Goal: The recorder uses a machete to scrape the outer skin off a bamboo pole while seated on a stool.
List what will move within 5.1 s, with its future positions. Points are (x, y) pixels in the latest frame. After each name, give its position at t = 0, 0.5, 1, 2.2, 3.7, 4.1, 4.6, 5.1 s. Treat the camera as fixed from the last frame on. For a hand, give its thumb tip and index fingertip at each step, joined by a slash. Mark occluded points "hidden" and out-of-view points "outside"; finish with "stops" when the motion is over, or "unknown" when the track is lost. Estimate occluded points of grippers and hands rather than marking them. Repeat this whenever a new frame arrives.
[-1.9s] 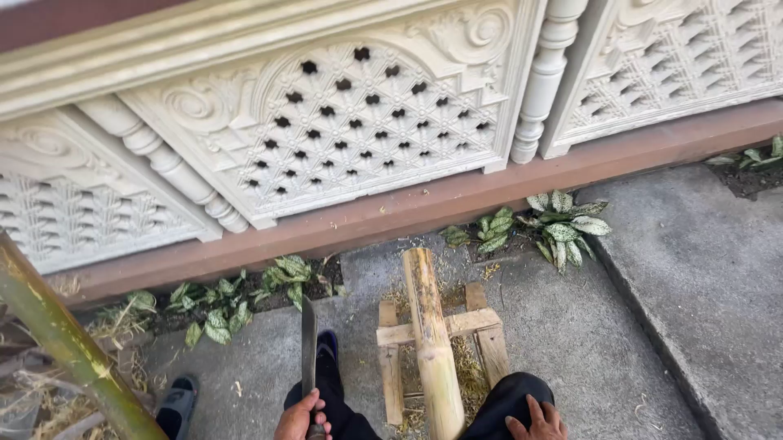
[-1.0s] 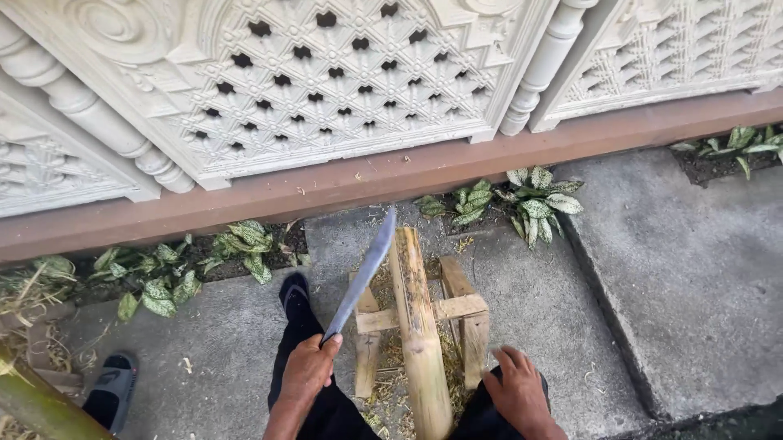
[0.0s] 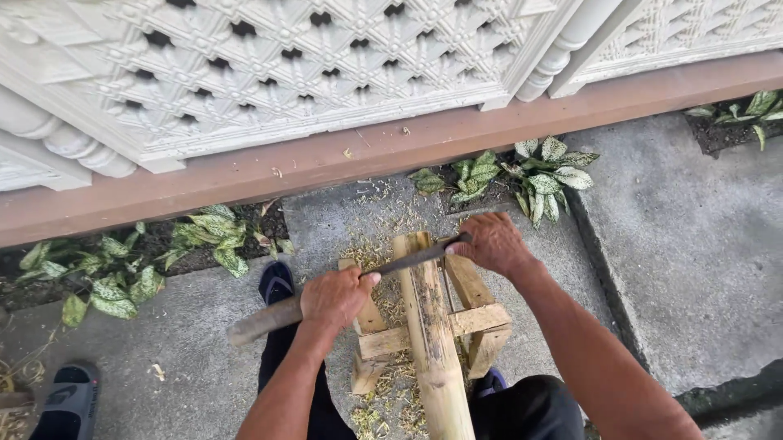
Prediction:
machete with wooden handle: (382, 270) (376, 254) (376, 257) (392, 333) (385, 319) (388, 307) (397, 318) (401, 354)
left hand: (377, 274)/(356, 287) (371, 255)/(354, 272) (377, 259)/(354, 270) (390, 338)/(371, 350) (382, 323)/(364, 336) (386, 310)/(368, 321) (395, 322)/(373, 332) (398, 360)/(377, 367)
right hand: (450, 252)/(468, 242) (444, 236)/(459, 224) (443, 242)/(464, 223) (461, 315)/(482, 302) (454, 301)/(471, 285) (455, 290)/(478, 266) (465, 302)/(488, 287) (472, 330)/(488, 312)

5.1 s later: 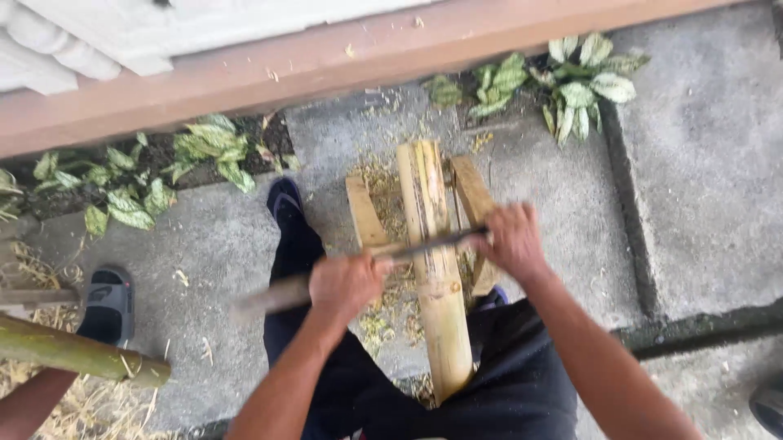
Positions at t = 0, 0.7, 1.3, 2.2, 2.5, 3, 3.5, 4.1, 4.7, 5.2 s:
machete with wooden handle: (389, 255) (386, 255) (387, 258) (388, 249) (388, 274) (392, 234) (405, 291) (400, 250) (392, 273) (385, 257)
left hand: (384, 259)/(365, 266) (385, 266)/(372, 277) (384, 259)/(359, 269) (384, 251)/(362, 259) (384, 277)/(362, 283) (393, 238)/(370, 248) (403, 279)/(389, 275) (394, 260)/(374, 267) (384, 278)/(368, 277) (376, 261)/(358, 270)
right hand: (463, 235)/(482, 219) (463, 242)/(482, 217) (460, 247)/(482, 227) (458, 232)/(482, 217) (461, 266)/(480, 242) (467, 220)/(490, 197) (480, 265)/(496, 251) (469, 239)/(490, 222) (460, 269)/(482, 246) (460, 248)/(484, 233)

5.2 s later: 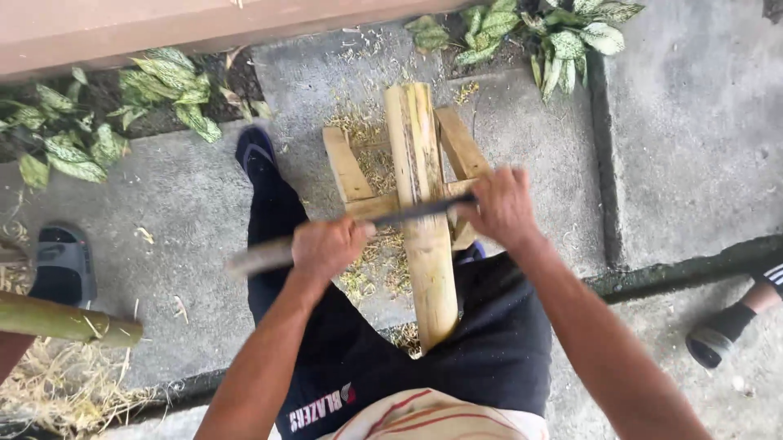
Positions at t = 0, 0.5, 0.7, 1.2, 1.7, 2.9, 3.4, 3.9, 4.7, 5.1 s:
machete with wooden handle: (377, 221) (383, 199) (383, 236) (374, 141) (368, 107) (354, 247) (361, 203) (364, 110) (364, 113) (358, 176)
left hand: (368, 224)/(349, 234) (387, 238)/(363, 243) (379, 235)/(359, 246) (371, 144)/(352, 165) (369, 106)/(349, 121) (353, 255)/(333, 265) (363, 203)/(341, 217) (363, 113)/(344, 125) (362, 115)/(340, 132) (361, 179)/(338, 190)
right hand: (452, 212)/(477, 197) (462, 223)/(474, 194) (457, 231)/(476, 207) (451, 127)/(475, 113) (444, 98)/(472, 75) (428, 236)/(446, 217) (441, 189)/(454, 175) (440, 103)/(462, 84) (439, 107)/(463, 95) (429, 162)/(452, 144)

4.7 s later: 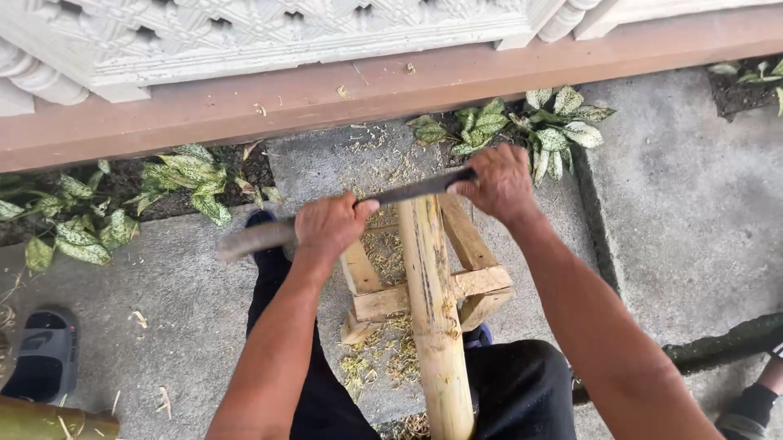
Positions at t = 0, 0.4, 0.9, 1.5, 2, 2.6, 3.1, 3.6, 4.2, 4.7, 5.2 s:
machete with wooden handle: (377, 199) (373, 263) (378, 266) (375, 241) (383, 289) (375, 242) (376, 224) (379, 307) (379, 333) (380, 302) (391, 335)
left hand: (376, 204)/(353, 218) (376, 267)/(351, 276) (381, 266)/(355, 280) (375, 242)/(350, 257) (382, 292)/(354, 307) (374, 248)/(350, 262) (378, 231)/(351, 243) (377, 309)/(355, 317) (377, 324)/(361, 324) (384, 313)/(360, 323) (389, 324)/(367, 327)
right hand: (450, 193)/(472, 179) (445, 250)/(465, 228) (457, 247)/(476, 239) (446, 226)/(465, 206) (456, 280)/(478, 265) (448, 229)/(474, 218) (448, 215)/(468, 196) (454, 292)/(467, 267) (458, 325)/(469, 307) (458, 290)/(474, 268) (467, 318)/(482, 296)

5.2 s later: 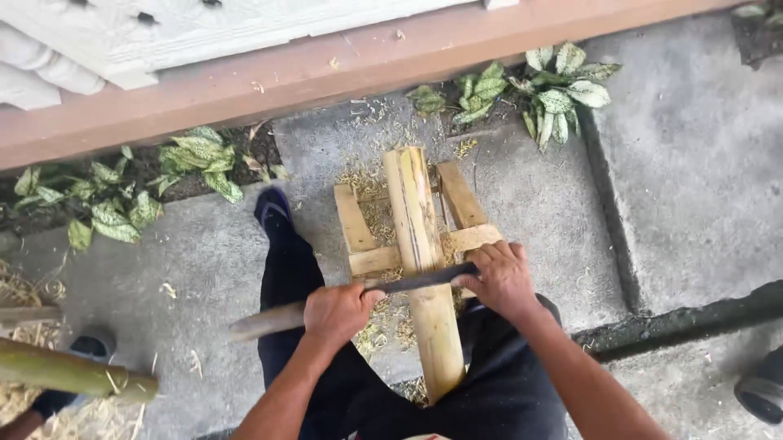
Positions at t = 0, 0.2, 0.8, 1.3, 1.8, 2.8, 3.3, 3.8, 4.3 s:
machete with wooden handle: (382, 287) (379, 259) (377, 268) (367, 249) (369, 242) (384, 254) (318, 342) (234, 388) (266, 258)
pale scraped bamboo pole: (425, 275) (425, 275) (425, 275) (425, 275) (425, 275) (425, 275) (425, 275) (446, 274) (437, 260)
left hand: (379, 277)/(360, 281) (379, 273)/(356, 281) (373, 274)/(352, 279) (369, 260)/(352, 261) (376, 247)/(354, 256) (380, 262)/(363, 265) (310, 368)/(311, 395) (245, 422)/outside (285, 302)/(289, 315)
right hand: (455, 272)/(470, 252) (449, 248)/(466, 228) (446, 249)/(467, 235) (440, 248)/(459, 227) (445, 232)/(462, 213) (451, 246)/(463, 228) (418, 327)/(433, 279) (439, 350)/(469, 289) (417, 309)/(467, 264)

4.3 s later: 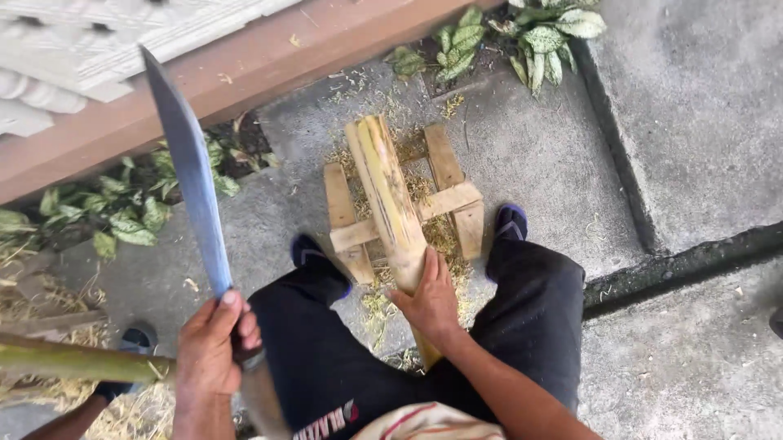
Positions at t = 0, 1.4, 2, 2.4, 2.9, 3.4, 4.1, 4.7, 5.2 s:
machete with wooden handle: (213, 251) (268, 256) (274, 198) (304, 167) (306, 159) (309, 167) (328, 241) (306, 165) (326, 274)
pale scraped bamboo pole: (404, 244) (388, 249) (376, 254) stops
left hand: (235, 294)/(243, 306) (264, 265)/(294, 275) (276, 224)/(296, 244) (305, 171)/(294, 196) (311, 149)/(293, 176) (316, 162)/(296, 186) (326, 241)/(308, 255) (310, 163)/(293, 176) (331, 276)/(310, 292)
right hand: (387, 295)/(437, 246) (376, 292)/(396, 256) (403, 215)/(407, 199) (371, 111)/(364, 66) (379, 133)/(391, 108) (378, 141)/(393, 118) (397, 213)/(409, 195) (375, 142)/(391, 120) (396, 250)/(408, 226)

